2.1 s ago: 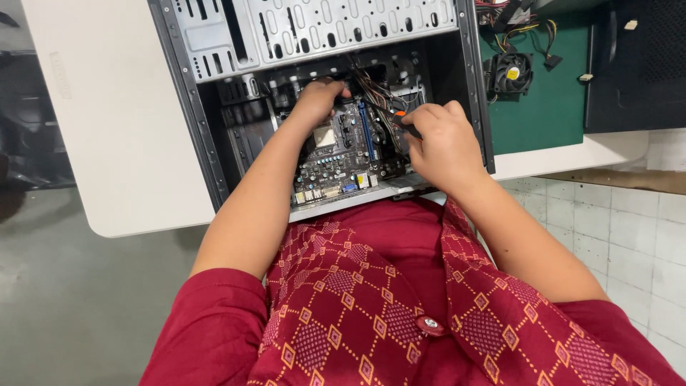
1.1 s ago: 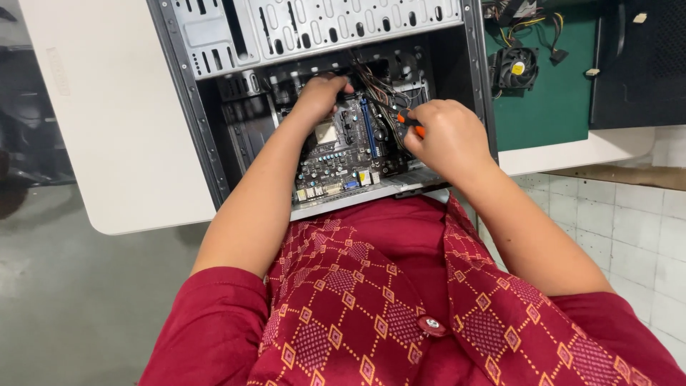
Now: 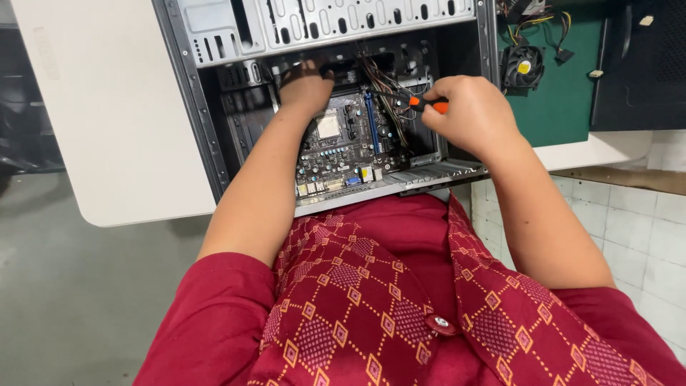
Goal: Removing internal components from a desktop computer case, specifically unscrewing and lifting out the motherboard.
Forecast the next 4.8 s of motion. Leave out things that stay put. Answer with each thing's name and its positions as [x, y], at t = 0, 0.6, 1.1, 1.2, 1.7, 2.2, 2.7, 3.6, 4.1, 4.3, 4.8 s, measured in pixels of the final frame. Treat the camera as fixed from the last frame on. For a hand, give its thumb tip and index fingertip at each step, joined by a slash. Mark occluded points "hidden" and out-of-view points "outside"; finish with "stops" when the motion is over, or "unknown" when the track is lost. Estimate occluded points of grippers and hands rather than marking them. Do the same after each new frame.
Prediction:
orange and black screwdriver: [414, 102] [397, 124] [410, 92] [411, 90] [409, 90] [406, 87] [408, 91] [547, 87] hidden hidden hidden
left hand: [330, 75]/[315, 71] [332, 75]/[313, 66] [333, 76]/[313, 67] [332, 77]/[314, 68] [333, 78]/[312, 66] [332, 80]/[311, 65] [332, 78]/[311, 65] [321, 72]/[308, 61] [336, 79]/[349, 83] [294, 89]/[300, 92] [273, 139]/[272, 144]
right hand: [432, 111]/[428, 101] [407, 141]/[413, 134] [419, 95]/[430, 82] [420, 92]/[431, 80] [417, 91]/[429, 80] [418, 92]/[438, 75] [413, 101]/[440, 67] [534, 132]/[553, 101] [470, 125]/[474, 121] [502, 86]/[511, 73] [380, 125]/[390, 120]

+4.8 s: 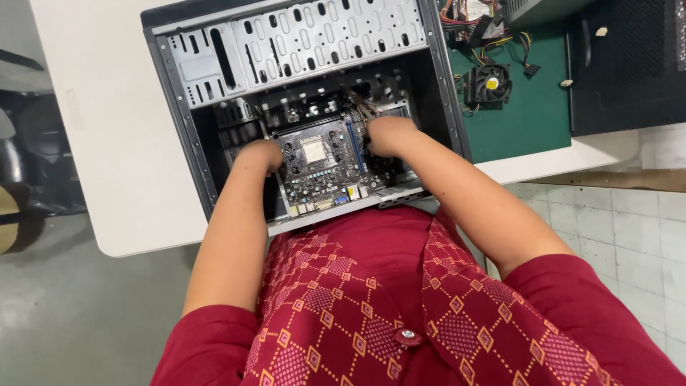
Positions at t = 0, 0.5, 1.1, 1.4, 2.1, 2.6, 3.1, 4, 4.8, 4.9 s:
left hand: [269, 167]/[269, 171] [267, 163]/[268, 169] [271, 166]/[270, 170] [268, 160]/[269, 166] [267, 162]/[267, 167] [266, 160]/[267, 167] [260, 148]/[261, 154] [260, 145]/[265, 149] [264, 139]/[266, 143] [272, 144]/[269, 150]
right hand: [362, 145]/[373, 140] [378, 144]/[384, 147] [373, 140]/[380, 132] [382, 133]/[378, 125] [384, 128]/[383, 128] [382, 127]/[380, 126] [381, 129]/[379, 126] [388, 130]/[378, 125] [390, 127]/[389, 116] [389, 126]/[390, 125]

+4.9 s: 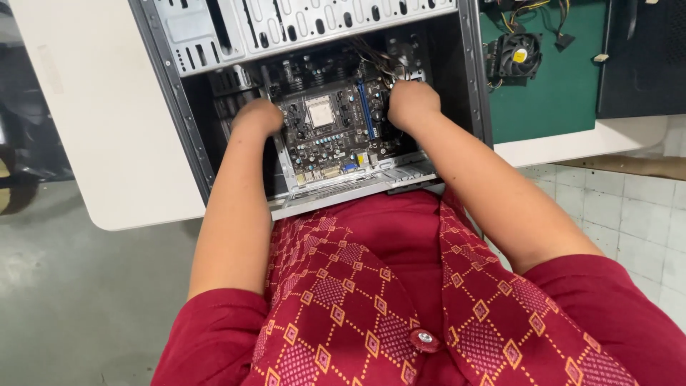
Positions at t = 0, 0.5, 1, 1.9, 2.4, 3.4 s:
motherboard with blue memory slot: [333, 127] [337, 126] [337, 113] [339, 128] stops
left hand: [272, 119]/[269, 125] [284, 144]/[279, 144] [284, 102]/[272, 112] [285, 129]/[287, 140] [280, 120]/[287, 132] [290, 118]/[300, 139]
right hand: [402, 104]/[402, 102] [399, 109]/[404, 109] [390, 85]/[409, 92] [398, 93]/[416, 102] [388, 107]/[404, 114] [394, 99]/[407, 110]

